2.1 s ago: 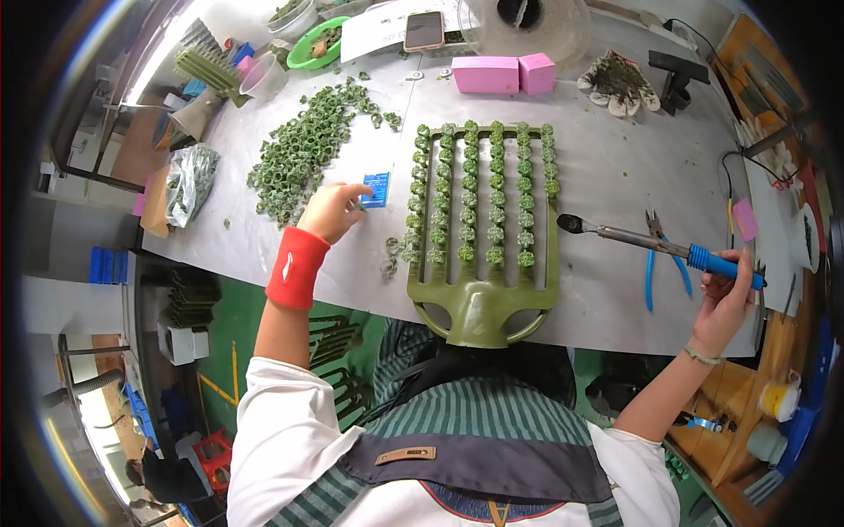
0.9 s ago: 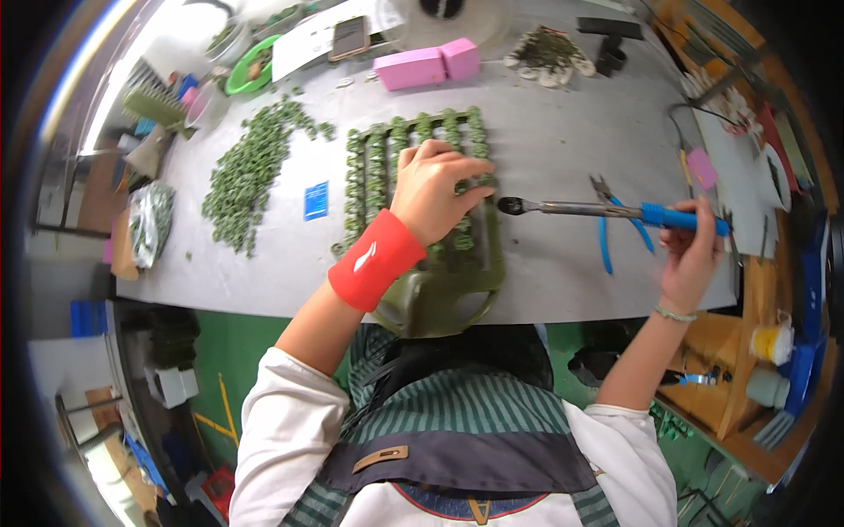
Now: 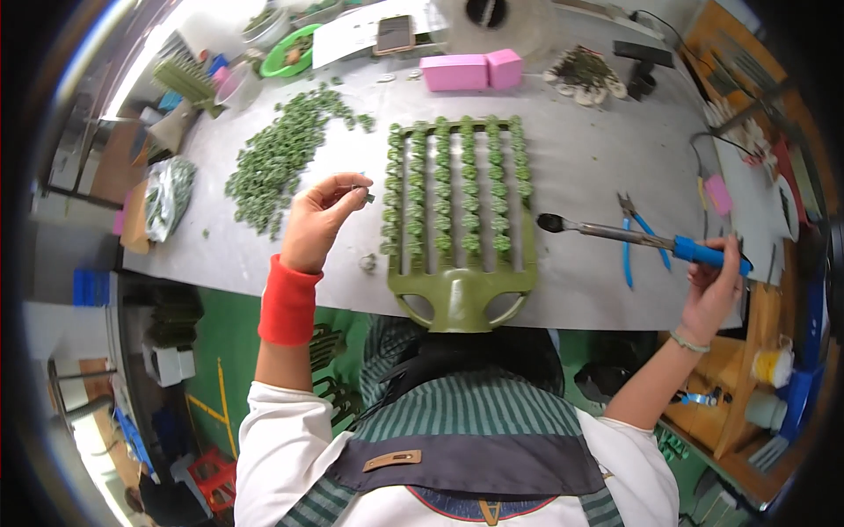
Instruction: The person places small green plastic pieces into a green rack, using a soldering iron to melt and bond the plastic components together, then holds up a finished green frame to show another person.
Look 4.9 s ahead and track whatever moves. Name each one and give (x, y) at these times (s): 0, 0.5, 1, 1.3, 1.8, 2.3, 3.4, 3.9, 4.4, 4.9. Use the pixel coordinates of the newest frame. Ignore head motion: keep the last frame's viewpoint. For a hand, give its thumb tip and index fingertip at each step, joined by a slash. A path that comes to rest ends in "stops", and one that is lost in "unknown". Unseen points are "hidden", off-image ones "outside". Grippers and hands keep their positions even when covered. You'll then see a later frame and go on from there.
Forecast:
blue-handled soldering iron: (649, 240) (637, 234) (641, 240) (655, 250) (646, 247) (650, 251) (648, 256) (654, 257) (650, 263) (632, 255)
small green plastic piece: (368, 196) (523, 200) (524, 206) (531, 205) (531, 205) (531, 205) hidden hidden hidden hidden
small green plastic piece: (368, 263) (368, 263) (368, 263) (365, 257) (360, 246) (506, 229) hidden hidden hidden hidden
small green plastic piece: hidden hidden hidden hidden hidden hidden hidden (281, 213) (513, 239) (529, 243)
left hand: (362, 193)/(368, 181) (522, 207)/(532, 191) (524, 213)/(530, 197) (442, 163)/(442, 150) (357, 241)/(359, 234) (490, 236)/(505, 220) (370, 182)/(368, 177) (283, 220)/(285, 207) (512, 252)/(523, 233) (526, 248)/(536, 236)
right hand: (733, 241)/(713, 248) (713, 233)/(695, 238) (718, 237)/(700, 243) (739, 250)/(719, 256) (736, 247)/(715, 252) (732, 247)/(713, 257) (735, 250)/(716, 254) (741, 254)/(722, 257) (734, 257)/(714, 264) (707, 243)/(689, 251)

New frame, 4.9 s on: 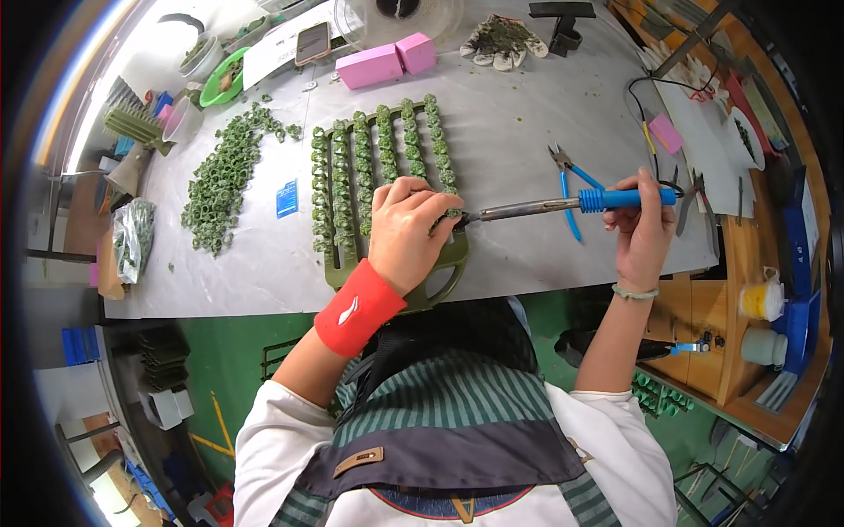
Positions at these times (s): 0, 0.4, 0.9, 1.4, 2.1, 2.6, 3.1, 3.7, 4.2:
blue-handled soldering iron: (564, 204) (602, 205) (614, 184) (635, 173) (636, 150) (619, 137) (556, 110) (409, 106) (403, 106)
green slotted plastic rack: (389, 204) (389, 204) (394, 207) (324, 189) (413, 187) stops
small green plastic piece: hidden hidden hidden hidden hidden hidden (282, 135) (305, 128) (315, 127)
left hand: (452, 220)/(458, 205) (441, 219)/(443, 194) (357, 311)/(354, 272) (243, 303)/(258, 206) (497, 267)/(477, 221) (344, 150)/(342, 141) (291, 141)/(285, 134) (312, 134)/(310, 121) (321, 135)/(319, 123)
right hand: (645, 175)/(628, 188) (693, 185)/(671, 198) (703, 185)/(682, 193) (722, 195)/(702, 196) (714, 188)/(696, 181) (701, 168)/(683, 164) (661, 114)/(639, 118) (474, 70)/(459, 85) (462, 72)/(445, 88)

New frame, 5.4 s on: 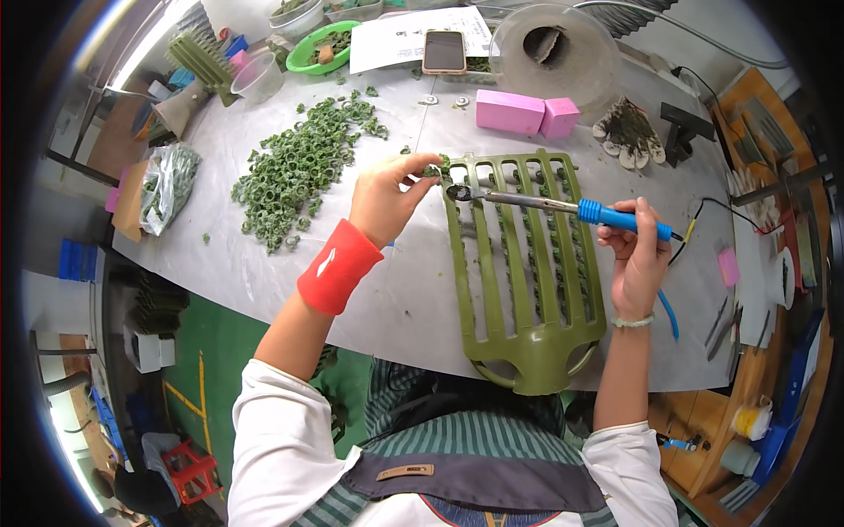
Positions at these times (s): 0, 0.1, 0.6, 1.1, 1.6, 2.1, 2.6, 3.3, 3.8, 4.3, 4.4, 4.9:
blue-handled soldering iron: (564, 207) (562, 205) (570, 212) (576, 223) (573, 221) (562, 217) (577, 237) (575, 244) (582, 240) (563, 231) (568, 234) (580, 257)
small green plastic piece: hidden hidden hidden hidden (424, 193) (451, 196) stops
small green plastic piece: hidden hidden hidden hidden hidden hidden hidden hidden (414, 205) (451, 209) stops
left hand: (434, 185)/(439, 166) (439, 181)/(443, 164) (443, 183)/(447, 168) (393, 162)/(412, 153) (434, 201)/(437, 187) (446, 200)/(455, 186) (434, 183)/(434, 166) (348, 164)/(354, 147) (415, 215)/(420, 197) (447, 218)/(458, 202) (443, 218)/(454, 202) (359, 182)/(342, 181)
right hand: (644, 205)/(621, 209) (639, 204)/(616, 208) (649, 206)/(625, 212) (663, 216)/(637, 222) (656, 215)/(631, 220) (635, 212)/(612, 216) (660, 229)/(637, 234) (669, 232)/(643, 239) (669, 235)/(644, 238) (639, 225)/(614, 231) (644, 228)/(620, 234) (668, 244)/(642, 251)

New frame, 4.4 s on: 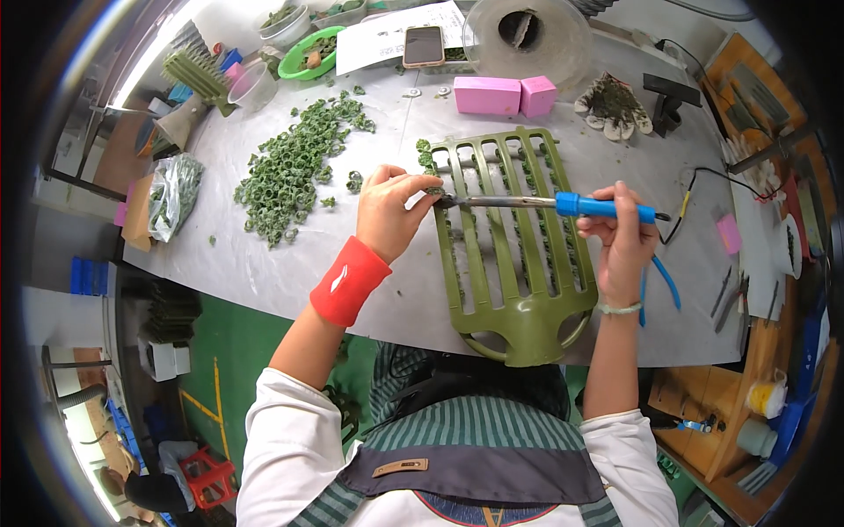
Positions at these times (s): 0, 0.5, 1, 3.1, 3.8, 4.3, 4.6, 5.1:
blue-handled soldering iron: (549, 202) (562, 223) (566, 224) (559, 230) (571, 247) (568, 244) (561, 241) (573, 257)
small green plastic piece: hidden hidden (383, 203) (438, 207) (438, 207) (438, 207) (438, 207) hidden
small green plastic piece: hidden hidden hidden hidden (330, 207) (440, 240) stops
left hand: (430, 199)/(438, 183) (352, 174)/(336, 175) (385, 210)/(392, 193) (437, 231)/(445, 214) (332, 213)/(336, 199) (435, 250)/(442, 231) (439, 249)/(445, 232) (301, 217)/(302, 202)
right hand: (625, 188)/(602, 198) (651, 202)/(626, 212) (654, 204)/(631, 215) (634, 210)/(611, 219) (663, 219)/(639, 232) (655, 220)/(633, 230) (640, 216)/(616, 228) (667, 222)/(643, 239)

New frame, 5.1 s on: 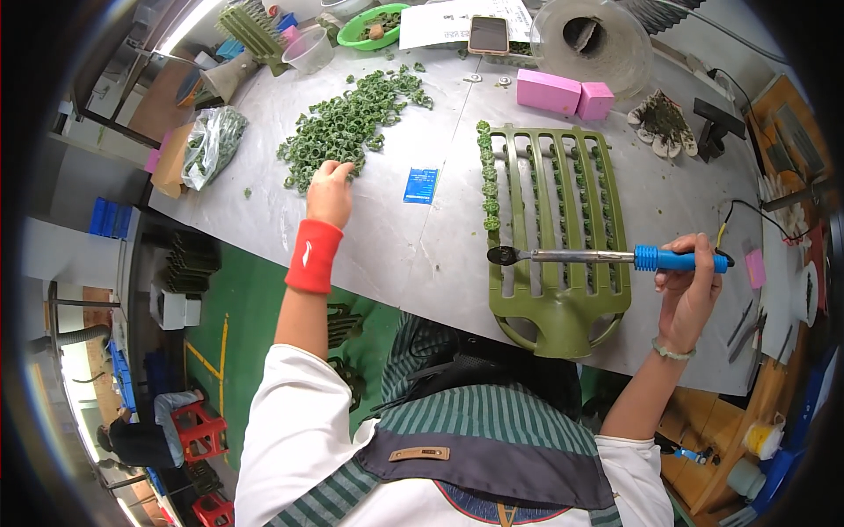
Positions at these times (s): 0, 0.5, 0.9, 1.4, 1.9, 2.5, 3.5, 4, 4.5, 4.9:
blue-handled soldering iron: (616, 257) (622, 258) (614, 257) (624, 267) (621, 271) (620, 271) (643, 276) (634, 183) (607, 157) (633, 181)
small green plastic piece: hidden (403, 202) (491, 239) (496, 241) (496, 241) (496, 241) hidden hidden hidden hidden
small green plastic piece: hidden hidden hidden hidden (355, 196) (488, 265) (496, 267) stops
small green plastic piece: hidden hidden hidden hidden hidden hidden (335, 196) (488, 128) (509, 129) (511, 130)
left hand: (346, 181)/(350, 166) (406, 209)/(406, 196) (485, 248)/(495, 230) (494, 248)/(501, 230) (359, 201)/(356, 189) (482, 271)/(493, 254) (334, 193)/(323, 203) (491, 140)/(496, 125) (512, 136)/(514, 126) (460, 106)/(459, 89)
right hand: (706, 238)/(683, 250) (713, 244)/(688, 253) (697, 243)/(675, 250) (712, 251)/(688, 258) (716, 252)/(691, 264) (704, 254)/(682, 262) (734, 260)/(710, 271) (709, 189)/(687, 192) (675, 162)/(653, 166) (709, 187)/(688, 190)

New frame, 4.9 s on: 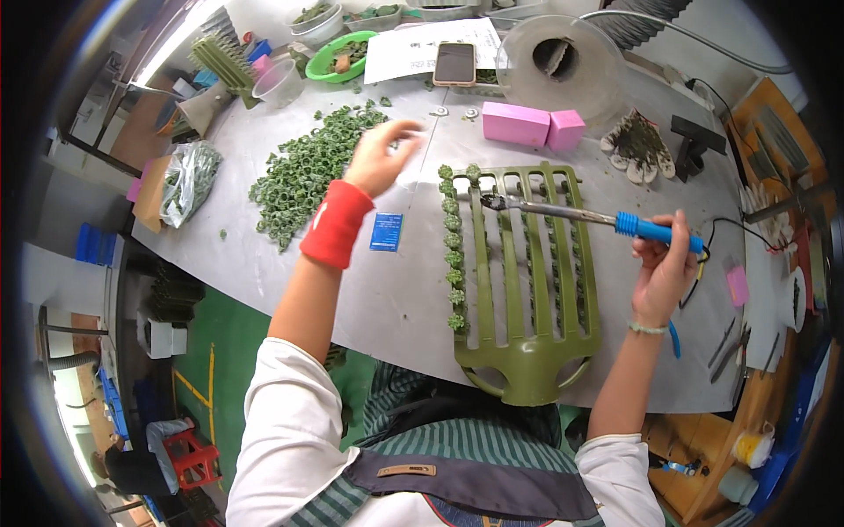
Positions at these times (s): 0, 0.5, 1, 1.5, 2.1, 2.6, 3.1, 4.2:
blue-handled soldering iron: (600, 219) (604, 227) (601, 226) (582, 213) (591, 228) (595, 234) (588, 228) (598, 246)
small green plastic piece: hidden hidden (398, 156) (474, 185) stops
small green plastic piece: hidden hidden hidden hidden hidden (380, 186) (471, 195) (477, 202)
left hand: (421, 147)/(419, 128) (385, 142)/(378, 140) (402, 161)/(405, 150) (473, 191)/(477, 178) (392, 167)/(392, 160) (390, 191)/(396, 179) (467, 201)/(477, 188) (397, 176)/(404, 168)
right hand: (682, 219)/(660, 224) (695, 226)/(668, 234) (689, 226)/(664, 233) (659, 211)/(635, 216) (680, 222)/(655, 229) (682, 227)/(658, 234) (667, 222)/(644, 228) (685, 237)/(660, 245)

